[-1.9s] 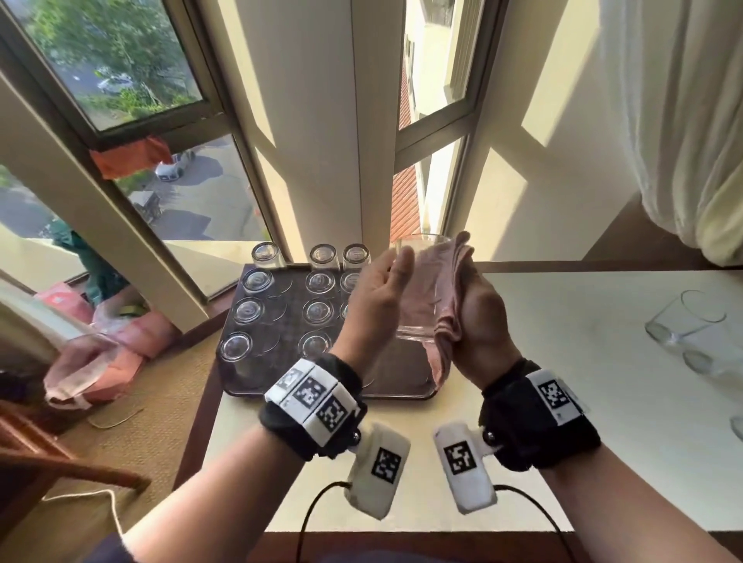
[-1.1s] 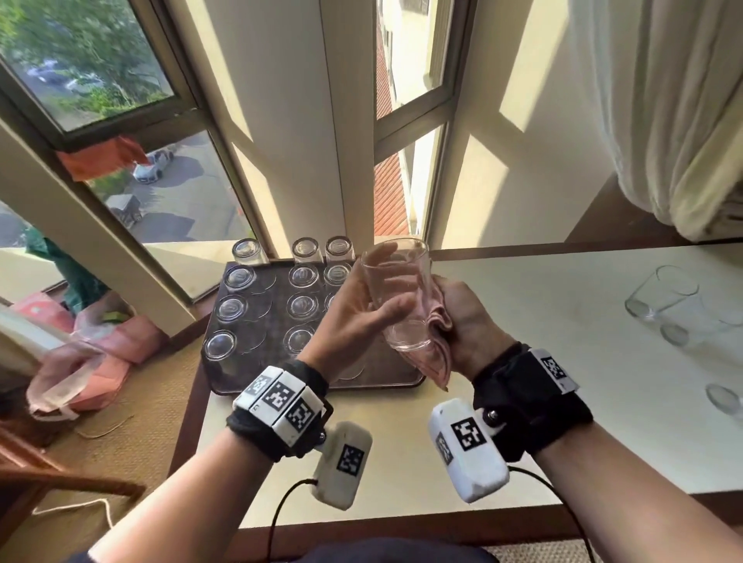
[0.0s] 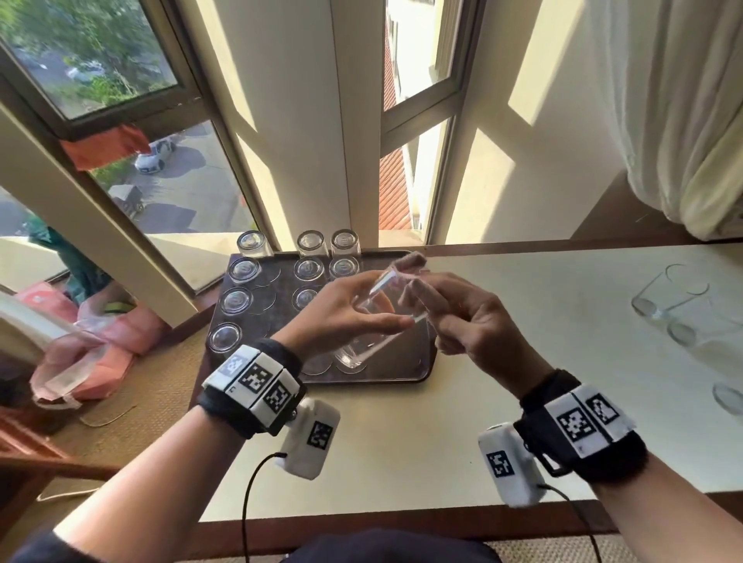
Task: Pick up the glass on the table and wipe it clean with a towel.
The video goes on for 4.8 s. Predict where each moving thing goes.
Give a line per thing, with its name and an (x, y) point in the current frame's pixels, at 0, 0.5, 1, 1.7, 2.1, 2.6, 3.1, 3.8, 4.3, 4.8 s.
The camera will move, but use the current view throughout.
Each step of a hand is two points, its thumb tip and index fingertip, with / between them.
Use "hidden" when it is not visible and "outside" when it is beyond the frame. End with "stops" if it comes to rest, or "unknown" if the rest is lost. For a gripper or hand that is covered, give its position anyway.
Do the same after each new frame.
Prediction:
clear drinking glass: (378, 319) (376, 341) (373, 329) (391, 276) (398, 262) (379, 258) (381, 253) (384, 275) (393, 275) (384, 257)
pink towel: (420, 296) (412, 331) (382, 338) (391, 283) (394, 273) (385, 270) (375, 262) (386, 284) (392, 283) (387, 266)
left hand: (410, 325)/(410, 291) (399, 357)/(412, 315) (411, 328)/(409, 317) (399, 319)/(384, 252) (409, 309)/(374, 235) (376, 290)/(372, 254) (387, 292)/(373, 251) (395, 320)/(363, 242) (383, 286)/(377, 258) (390, 279)/(369, 246)
right hand: (433, 319)/(403, 290) (430, 335)/(404, 310) (385, 352)/(381, 324) (403, 292)/(400, 261) (416, 277)/(407, 258) (397, 276)/(391, 262) (400, 275)/(390, 265) (400, 281)/(400, 279) (404, 292)/(407, 281) (401, 270)/(402, 265)

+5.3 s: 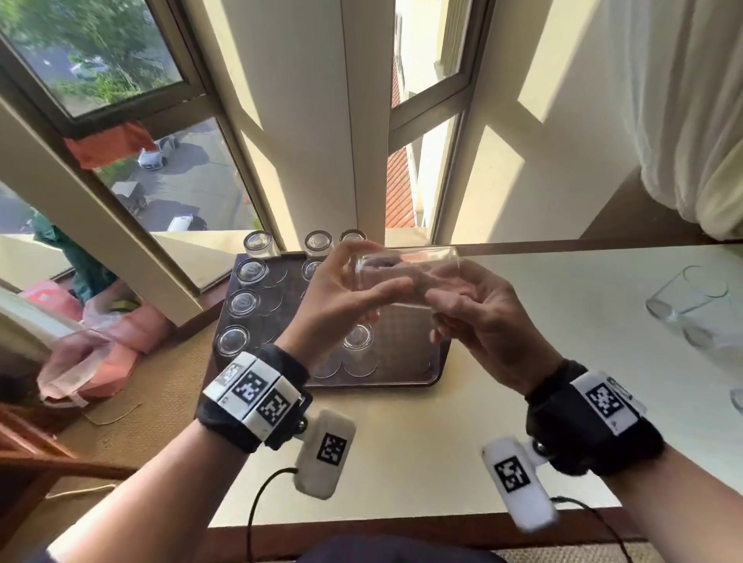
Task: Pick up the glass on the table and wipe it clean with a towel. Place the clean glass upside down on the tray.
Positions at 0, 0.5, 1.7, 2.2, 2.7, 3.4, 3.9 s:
clear drinking glass: (407, 276) hidden (408, 251) (408, 251) (408, 251) (408, 251) hidden
clear drinking glass: (686, 293) (686, 293) (686, 293) hidden hidden (436, 279) (422, 276)
pink towel: (418, 282) hidden hidden hidden hidden (456, 284) (432, 295)

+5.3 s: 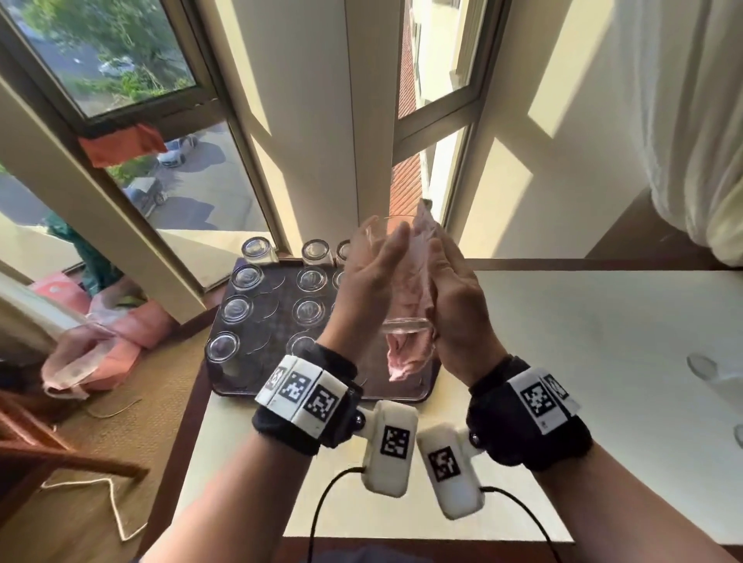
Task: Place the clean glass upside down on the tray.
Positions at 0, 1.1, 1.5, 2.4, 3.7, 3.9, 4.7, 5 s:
clear drinking glass: (402, 275) (412, 268) (417, 255) (415, 273) (409, 300) (411, 320) (418, 329) (418, 342)
pink towel: (411, 302) (425, 292) (432, 274) (429, 326) (455, 289) (454, 326) (457, 328) (452, 352)
left hand: (414, 229)/(406, 232) (396, 228)/(399, 231) (402, 234)/(394, 226) (430, 257)/(429, 259) (427, 333)/(425, 261) (425, 359)/(434, 285) (424, 368)/(437, 300) (427, 370)/(445, 317)
right hand: (429, 243)/(412, 221) (436, 232)/(437, 201) (449, 225)/(442, 194) (445, 256)/(408, 244) (462, 297)/(446, 278) (452, 326)/(428, 308) (473, 331)/(464, 316) (466, 357)/(432, 360)

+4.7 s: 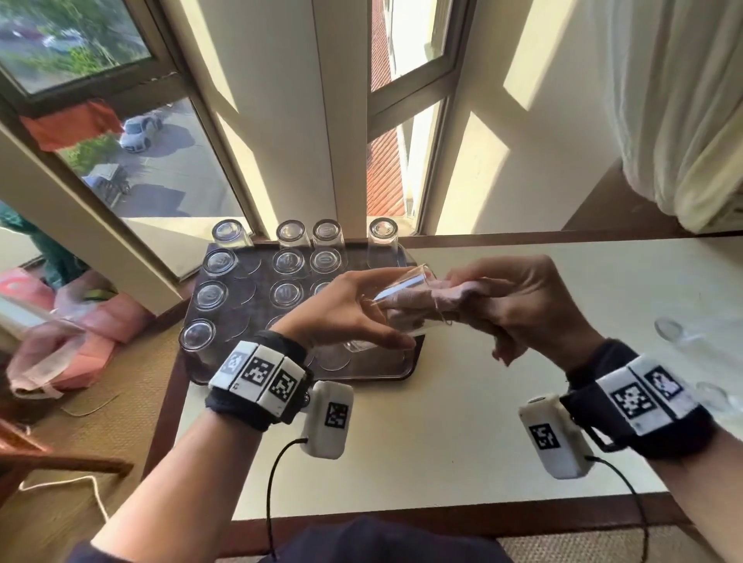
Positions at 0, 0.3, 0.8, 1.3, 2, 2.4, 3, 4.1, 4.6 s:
clear drinking glass: (397, 306) (397, 319) (396, 314) (410, 270) (418, 260) (421, 268) (417, 257) (386, 263) (405, 282)
pink towel: (435, 302) (431, 327) (425, 322) (425, 279) (423, 270) (428, 276) (429, 272) (398, 272) (424, 287)
left hand: (404, 345)/(415, 277) (407, 346)/(424, 293) (411, 339)/(428, 293) (411, 303)/(405, 248) (415, 301)/(400, 228) (409, 304)/(403, 239) (406, 275)/(403, 261) (385, 291)/(374, 230) (393, 309)/(400, 256)
right hand: (451, 304)/(442, 290) (445, 330)/(412, 336) (411, 357)/(398, 307) (424, 294)/(416, 256) (444, 271)/(426, 256) (441, 273)/(423, 261) (427, 278)/(418, 252) (410, 279)/(389, 262) (429, 296)/(413, 277)

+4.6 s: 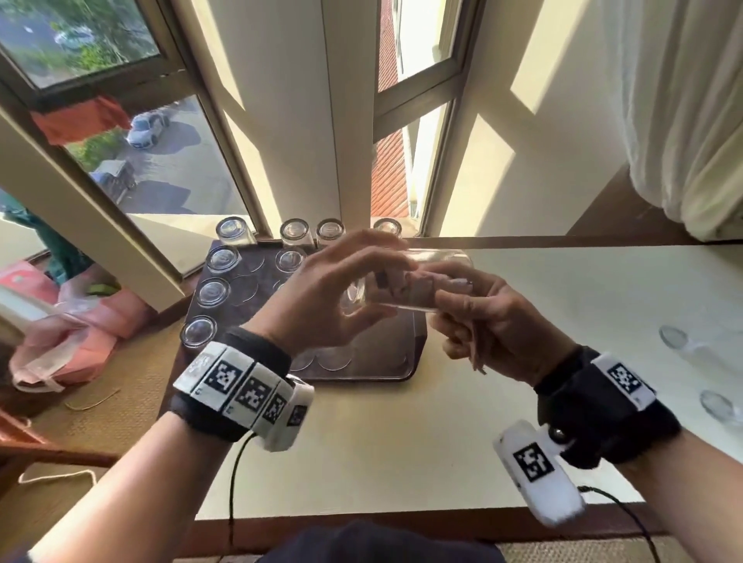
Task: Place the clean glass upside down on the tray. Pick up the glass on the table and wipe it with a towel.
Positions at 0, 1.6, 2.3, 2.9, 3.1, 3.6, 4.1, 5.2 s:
clear drinking glass: (409, 282) hidden hidden (386, 270) stops
clear drinking glass: (699, 325) (699, 325) (699, 325) (699, 325) (699, 325) hidden hidden (406, 305)
pink towel: (427, 288) hidden hidden hidden hidden hidden hidden (417, 321)

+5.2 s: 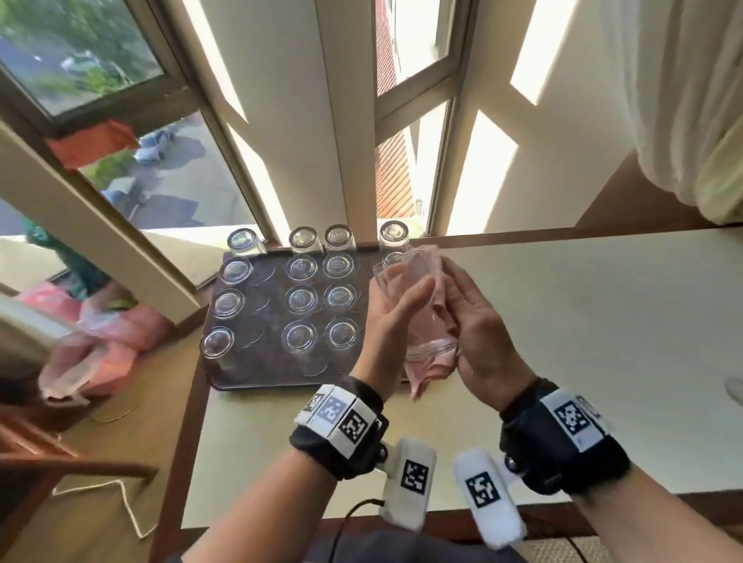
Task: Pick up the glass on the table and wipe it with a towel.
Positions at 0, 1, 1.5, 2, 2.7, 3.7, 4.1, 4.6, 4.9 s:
clear drinking glass: (416, 308) (431, 295) (428, 290) (420, 276) (413, 271) (395, 274) (399, 272) (385, 266) (407, 276)
pink towel: (427, 323) (438, 316) (434, 315) (423, 313) (421, 286) (410, 299) (412, 266) (412, 332) (427, 360)
left hand: (441, 282)/(423, 269) (437, 247)/(428, 246) (420, 246)/(426, 244) (410, 224)/(433, 243) (394, 238)/(403, 242) (409, 259)/(411, 236) (403, 260)/(402, 241) (393, 237)/(411, 243) (452, 287)/(404, 233)
right hand: (448, 275)/(427, 251) (456, 268)/(441, 235) (453, 260)/(433, 235) (452, 251)/(421, 237) (440, 244)/(429, 213) (414, 252)/(414, 210) (424, 251)/(424, 202) (431, 269)/(396, 260) (439, 269)/(406, 273)

